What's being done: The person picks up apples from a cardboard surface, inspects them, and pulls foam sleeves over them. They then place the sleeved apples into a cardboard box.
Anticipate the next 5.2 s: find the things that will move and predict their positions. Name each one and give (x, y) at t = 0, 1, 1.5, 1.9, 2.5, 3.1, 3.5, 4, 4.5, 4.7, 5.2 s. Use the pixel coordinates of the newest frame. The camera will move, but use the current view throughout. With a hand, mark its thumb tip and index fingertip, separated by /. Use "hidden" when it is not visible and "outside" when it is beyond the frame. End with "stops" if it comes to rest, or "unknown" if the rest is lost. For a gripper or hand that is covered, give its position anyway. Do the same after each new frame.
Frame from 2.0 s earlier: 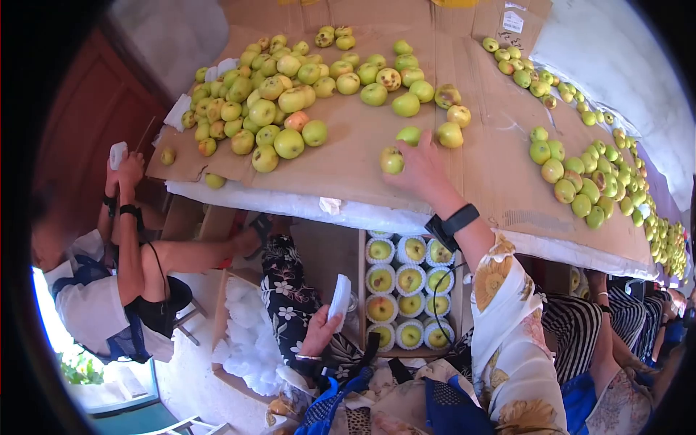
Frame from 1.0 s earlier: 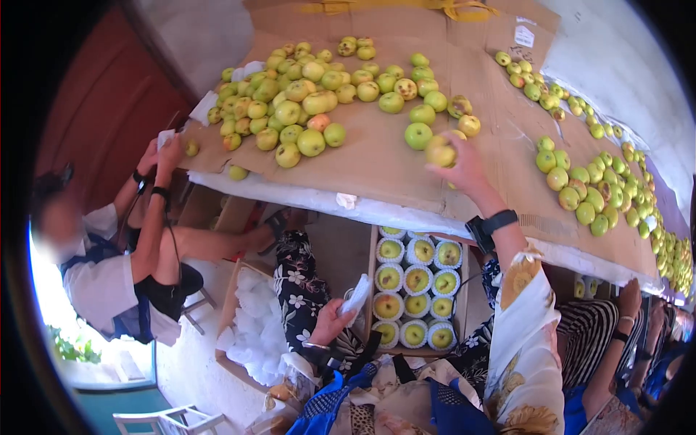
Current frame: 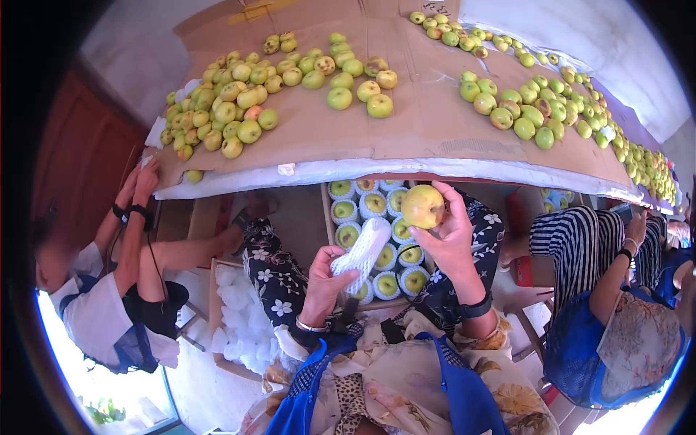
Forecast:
yellow-green apple with brown blemish: (423, 207) (545, 207) (402, 245) (396, 237) (375, 252) (374, 254) (377, 248) (356, 249) (365, 256) (367, 257) (348, 250)
white foam net sleeve: (362, 253) (338, 250) (358, 271) (365, 242) (356, 252) (356, 256) (358, 237) (369, 253) (365, 238) (366, 238) (350, 244)
left hand: (358, 274)/(345, 254) (329, 265)/(323, 249) (344, 280)/(345, 258) (326, 255)/(315, 243) (360, 267)/(357, 253) (357, 257)/(354, 252) (366, 257)/(356, 243) (348, 247)/(352, 236) (362, 262)/(357, 242) (366, 265)/(358, 241) (350, 260)/(338, 241)
right hand: (413, 229)/(434, 184) (575, 235)/(550, 193) (425, 232)/(390, 230) (405, 241)/(393, 225) (371, 270)/(379, 238) (373, 272)/(377, 239) (373, 261)/(385, 221) (368, 267)/(375, 232) (381, 250)/(381, 247) (381, 247)/(380, 245) (367, 267)/(372, 244)

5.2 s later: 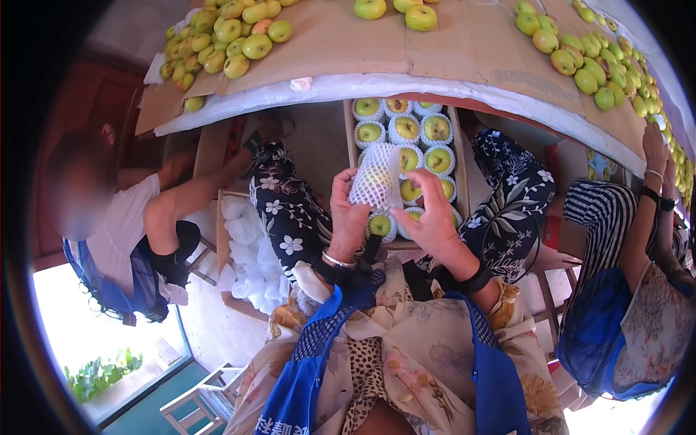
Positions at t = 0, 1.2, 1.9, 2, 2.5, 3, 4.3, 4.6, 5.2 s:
yellow-green apple with brown blemish: (374, 185) (413, 181) (402, 203) (391, 198) (374, 195) (385, 203) (377, 206) (374, 199) (368, 190)
white foam net sleeve: (376, 177) (408, 176) (407, 205) (386, 201) (372, 202) (393, 205) (377, 214) (373, 206) (364, 198)
left hand: (375, 197)/(362, 173) (416, 217)/(410, 205) (379, 173)/(400, 168) (368, 173)/(387, 170) (346, 172)/(374, 166) (363, 178)/(380, 176) (366, 189)/(389, 178) (356, 184)/(379, 181) (347, 183)/(365, 176)
right hand: (396, 209)/(405, 182) (411, 195)/(427, 169) (398, 209)/(410, 180) (397, 205)/(410, 170) (406, 211)/(404, 199) (408, 208)/(406, 191) (412, 207)/(405, 191) (401, 214)/(398, 192) (385, 213)/(392, 202)

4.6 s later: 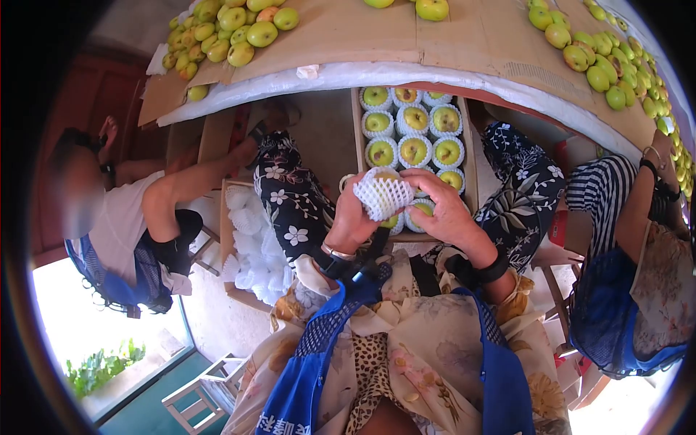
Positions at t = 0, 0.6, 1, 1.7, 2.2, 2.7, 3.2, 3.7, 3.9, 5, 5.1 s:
yellow-green apple with brown blemish: (383, 190) (377, 181) (377, 179) (373, 183) (386, 191) (392, 196) (384, 196) (384, 196) (383, 197) (383, 210) (402, 195)
white foam net sleeve: (382, 197) (373, 188) (374, 192) (368, 194) (379, 202) (389, 211) (387, 183) (389, 182) (388, 184) (373, 209) (393, 196)
left hand: (364, 174)/(388, 171) (355, 173)/(373, 166) (349, 170)/(372, 157) (347, 178)/(367, 157) (358, 181)/(377, 161) (366, 168)/(391, 167) (364, 170)/(382, 166) (362, 169)/(381, 165) (364, 170)/(381, 163) (366, 181)/(387, 184) (381, 184)/(396, 183)
right hand: (410, 206)/(408, 183) (394, 204)/(401, 194) (386, 225)/(414, 158) (376, 224)/(404, 159) (368, 225)/(395, 161) (386, 229)/(397, 163) (404, 188)/(409, 174) (408, 182)/(409, 179) (412, 179)/(413, 157) (378, 227)/(380, 189) (399, 209)/(406, 179)

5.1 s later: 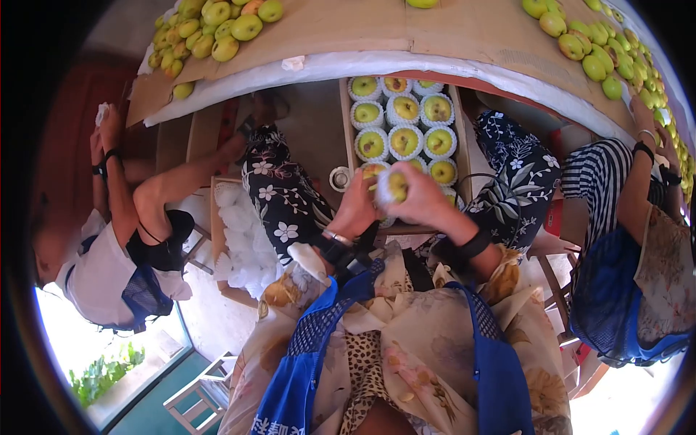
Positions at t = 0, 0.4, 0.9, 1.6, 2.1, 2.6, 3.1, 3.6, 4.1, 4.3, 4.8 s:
yellow-green apple with brown blemish: (394, 187) (429, 172) (411, 170) (406, 172) stops
white foam net sleeve: (384, 188) (420, 178) (402, 173) (397, 173) (397, 176) (408, 187) (408, 187) (408, 187) hidden hidden hidden
white foam net sleeve: hidden hidden hidden hidden hidden hidden hidden (268, 212) (391, 189) (384, 195) (386, 198)
left hand: (372, 177)/(387, 175) (414, 210)/(409, 197) (416, 217)/(410, 204) (416, 218)/(409, 205) (416, 214)/(412, 198) (292, 182)/(290, 172) (275, 249)/(272, 243) (253, 213)/(245, 208) (372, 182)/(372, 176) (367, 176)/(376, 173) (379, 183)/(387, 174)
right hand: (390, 201)/(398, 170) (420, 175)/(428, 158) (405, 181)/(416, 153) (398, 187)/(408, 156) (401, 183)/(410, 158) (500, 164)/(497, 156) (502, 161)/(498, 150) (472, 164)/(469, 151) (409, 194)/(409, 170) (412, 195)/(411, 180) (410, 178)/(402, 170)

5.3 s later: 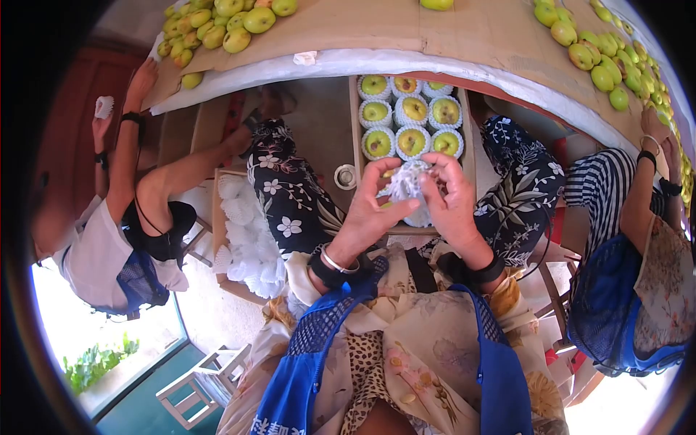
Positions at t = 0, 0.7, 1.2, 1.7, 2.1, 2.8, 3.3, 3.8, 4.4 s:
white foam net sleeve: (410, 187) (397, 198) (376, 180) (380, 179) (395, 174) (401, 167) (388, 179) (399, 191) (399, 172)
left hand: (410, 197)/(399, 165) (387, 190)/(386, 155) (349, 161)/(370, 147) (385, 182)/(364, 157) (400, 196)/(383, 161) (378, 181)/(382, 162) (368, 163)/(364, 152) (388, 174)/(384, 172) (361, 161)/(365, 171)
right hand: (421, 179)/(423, 158) (420, 181)/(410, 170) (409, 194)/(402, 175) (413, 179)/(417, 153) (409, 170)/(411, 163) (427, 158)/(426, 155) (406, 179)/(415, 172) (413, 169)/(413, 161) (429, 148)/(429, 147)

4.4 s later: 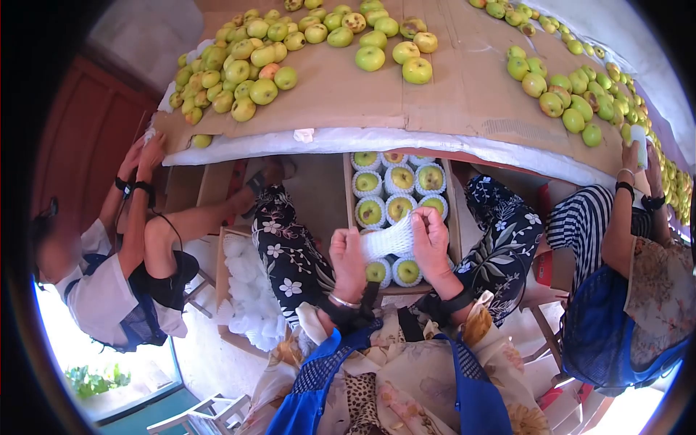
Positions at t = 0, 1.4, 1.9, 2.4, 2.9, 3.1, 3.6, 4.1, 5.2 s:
smooth green apple: (416, 71) (419, 69) (447, 213) (421, 247) (409, 258) (410, 249) (408, 250) (401, 237) (378, 231)
white foam net sleeve: (387, 240) (345, 232) (376, 240) (394, 257) (387, 243) (384, 242) (390, 238) (391, 220) (381, 219)
left hand: (354, 231)/(358, 240) (354, 240)/(344, 219) (380, 251)/(362, 222) (394, 267)/(390, 233) (383, 248)/(378, 235) (384, 252)/(379, 242) (385, 246)/(386, 245) (394, 243)/(380, 225) (383, 248)/(363, 223)
right hand: (412, 219)/(413, 217) (404, 81)/(420, 57) (445, 221)/(435, 198) (434, 250)/(414, 235) (407, 276)/(412, 238) (404, 272)/(413, 235) (399, 275)/(410, 234) (396, 256)/(412, 215) (390, 262)/(398, 242)

